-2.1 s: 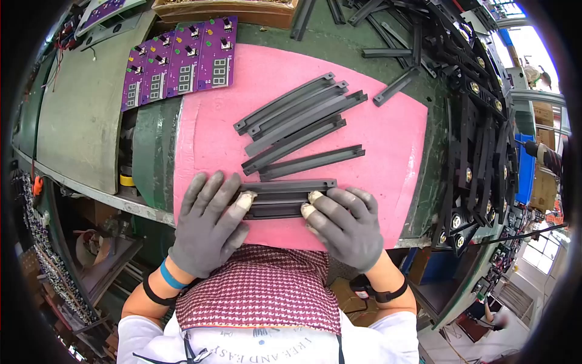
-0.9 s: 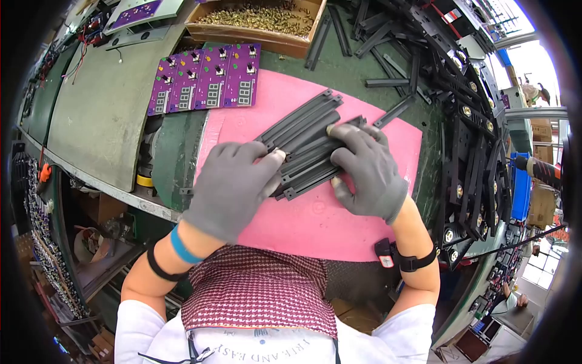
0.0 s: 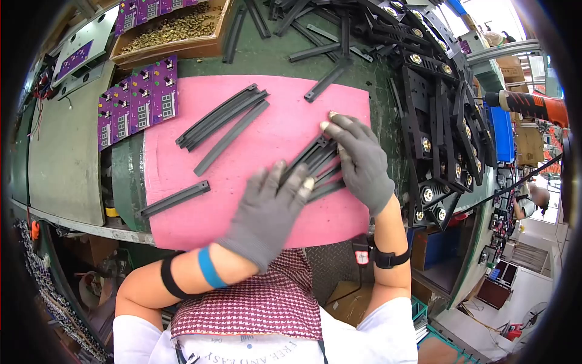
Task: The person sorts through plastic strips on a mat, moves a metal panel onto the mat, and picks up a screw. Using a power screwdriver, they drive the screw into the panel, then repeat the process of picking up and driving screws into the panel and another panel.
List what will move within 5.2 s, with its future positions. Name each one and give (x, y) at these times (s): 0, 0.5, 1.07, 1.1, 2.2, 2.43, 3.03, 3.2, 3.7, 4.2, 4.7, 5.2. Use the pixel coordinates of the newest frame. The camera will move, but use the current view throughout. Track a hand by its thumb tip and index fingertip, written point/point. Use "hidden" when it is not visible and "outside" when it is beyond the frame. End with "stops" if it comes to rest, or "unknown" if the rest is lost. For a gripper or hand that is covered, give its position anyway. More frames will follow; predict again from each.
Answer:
bunch of black plastic strips: (314, 177) (292, 197) (300, 197) (300, 197) (300, 197) (300, 197) (293, 199) (289, 200) (301, 198) stops
bunch of black plastic strips: (311, 159) (287, 154) (272, 160) (271, 160) (162, 197) (180, 207) (186, 192) stops
black plastic strip: (176, 198) (177, 198) (197, 190) (201, 189) (162, 208) (181, 219) (182, 217) (181, 218) (185, 207) stops
black plastic strip: (231, 137) (231, 137) (231, 137) (231, 137) (194, 138) (180, 164) (185, 175) stops
black plastic strip: (326, 80) (326, 80) (326, 80) (326, 80) (326, 80) (326, 80) (326, 80) (326, 80) (318, 88) (302, 183) stops
left hand: (291, 211)/(301, 176) (203, 215)/(207, 192) (165, 204)/(164, 183) (168, 201)/(167, 180) (180, 228)/(151, 178) (176, 240)/(155, 198) (182, 225)/(178, 211) (182, 231)/(175, 215) (201, 224)/(177, 185) (204, 228)/(179, 182) (214, 231)/(183, 180) (215, 234)/(187, 187)
right hand: (347, 141)/(339, 121) (329, 184)/(328, 167) (315, 153)/(306, 132) (313, 155)/(301, 135) (242, 115)/(233, 98) (212, 154)/(206, 146) (317, 199)/(316, 182) (311, 212)/(309, 195) (328, 91)/(308, 78) (366, 165)/(373, 135) (480, 144)/(499, 117) (475, 145)/(484, 135)

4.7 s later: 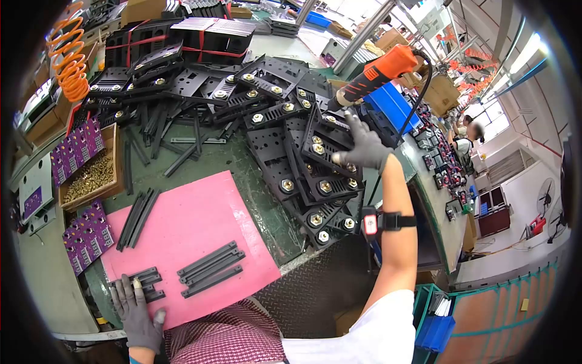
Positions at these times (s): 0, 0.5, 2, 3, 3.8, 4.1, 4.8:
orange and black power screwdriver: (377, 75) (377, 75) (377, 75) (371, 92) (334, 110) (121, 190) (322, 194)
black metal panel with two nuts: (332, 141) (327, 137) (138, 304) (142, 290) stops
black metal panel with two nuts: hidden (328, 144) (212, 251) (204, 251) stops
left hand: (164, 309)/(133, 282) (167, 312)/(137, 285) (108, 313)/(96, 289) (92, 194)/(94, 176) (80, 171)/(84, 163) (67, 166)/(73, 162) (71, 222)/(80, 214)
right hand: (338, 150)/(349, 113) (326, 157)/(334, 142) (226, 296)/(196, 282) (377, 121)/(375, 100) (246, 151)/(256, 116) (116, 247)/(105, 157) (255, 224)/(261, 218)

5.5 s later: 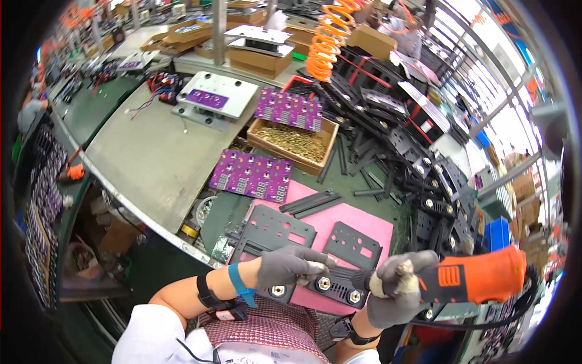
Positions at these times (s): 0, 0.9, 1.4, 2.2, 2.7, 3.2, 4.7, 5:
orange and black power screwdriver: (446, 279) (463, 276) (487, 282) (429, 252) (421, 259) (415, 254) (448, 206) (448, 206)
brass screw: hidden (344, 267) (361, 272) (390, 258) (381, 261) (379, 260) hidden hidden
left hand: (325, 262)/(333, 264) (337, 261)/(343, 270) (344, 264)/(349, 273) (320, 303)/(330, 294) (323, 310)/(327, 302) (336, 305)/(337, 294) (348, 170)/(364, 178) (306, 138)/(321, 135)
right hand: (407, 267)/(410, 267) (438, 280)/(424, 270) (446, 289)/(440, 274) (424, 261)/(424, 257) (426, 250)/(423, 247) (403, 254)/(415, 241) (319, 309)/(352, 285) (254, 304)/(272, 267)

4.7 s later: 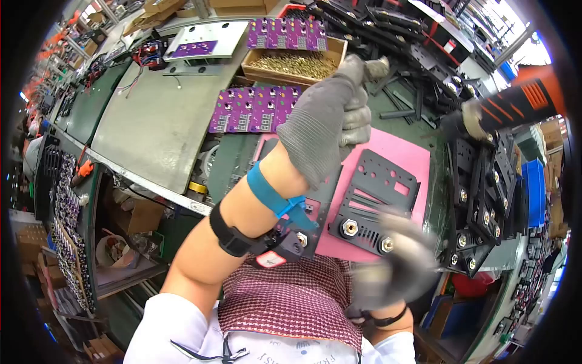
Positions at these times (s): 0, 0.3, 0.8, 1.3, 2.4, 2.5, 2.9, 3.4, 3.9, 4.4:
orange and black power screwdriver: (509, 107) (509, 107) (509, 107) (509, 107) (509, 107) (509, 107) (509, 107) (509, 107) (472, 79) (425, 55)
left hand: (357, 59)/(384, 73) (285, 26)/(309, 25) (380, 59)/(380, 51) (450, 234)/(451, 227) (421, 337)/(410, 339) (432, 293)/(422, 311) (390, 68)/(398, 97) (367, 85)/(397, 104) (312, 205)/(327, 203) (333, 198)/(340, 202)
right hand: (342, 271)/(388, 233) (258, 265)/(278, 213) (263, 272)/(279, 244) (278, 281)/(279, 261) (249, 256)/(230, 237) (257, 256)/(243, 235) (247, 264)/(251, 224) (259, 267)/(260, 229) (510, 157)/(510, 129) (472, 40)/(441, 7)

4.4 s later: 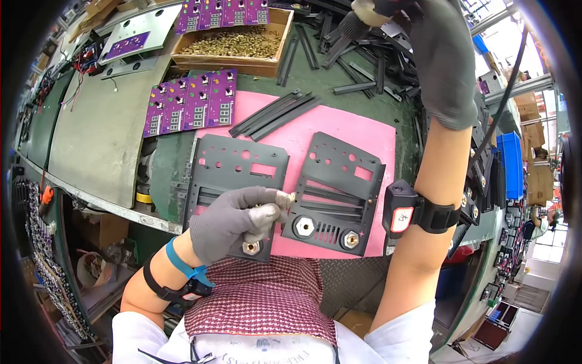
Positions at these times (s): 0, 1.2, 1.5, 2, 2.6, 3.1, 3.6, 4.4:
orange and black power screwdriver: (387, 11) (451, 264) (456, 240) (441, 210) (433, 210) (426, 206) (456, 224) (447, 222)
black metal panel with two nuts: (335, 193) (335, 193) (335, 193) (330, 201) (328, 200) (329, 206) (335, 204) (328, 213)
brass screw: (291, 202) (332, 221) (375, 208) (382, 200) (375, 203) (367, 201) (375, 196) (373, 196)
left hand: (273, 206)/(286, 205) (328, 202)/(341, 225) (337, 254)/(336, 235) (322, 265)/(325, 256) (311, 261)/(320, 251) (313, 269)/(318, 257) (383, 170)/(364, 167) (320, 170)/(302, 182)
right hand: outside (462, 296)/(476, 267) (471, 265)/(471, 234) (452, 231)/(443, 198) (457, 217)/(443, 191) (429, 222)/(425, 202) (452, 225)/(428, 234) (427, 242)/(430, 223)

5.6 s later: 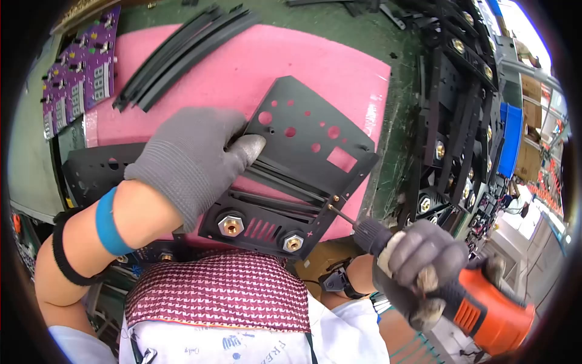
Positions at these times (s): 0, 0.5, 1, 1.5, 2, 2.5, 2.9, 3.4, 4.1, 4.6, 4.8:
orange and black power screwdriver: (446, 287) (432, 294) (429, 298) (426, 296) (421, 300) (415, 306) (434, 309) (436, 291) (428, 295) stops
brass screw: (336, 198) (324, 190) (321, 191) (320, 192) (319, 199) (321, 205) (324, 206) stops
brass screw: (330, 207) (327, 206) (325, 206) (324, 206) (319, 209) (316, 213) (324, 211) stops
right hand: (411, 297)/(419, 269) (398, 319)/(415, 300) (402, 320)/(408, 307) (405, 321)/(407, 307) (402, 341)/(458, 309) (376, 337)/(462, 308) (406, 340)/(414, 321) (392, 331)/(423, 289) (395, 323)/(410, 296) (392, 321)/(406, 296) (391, 324)/(405, 300)

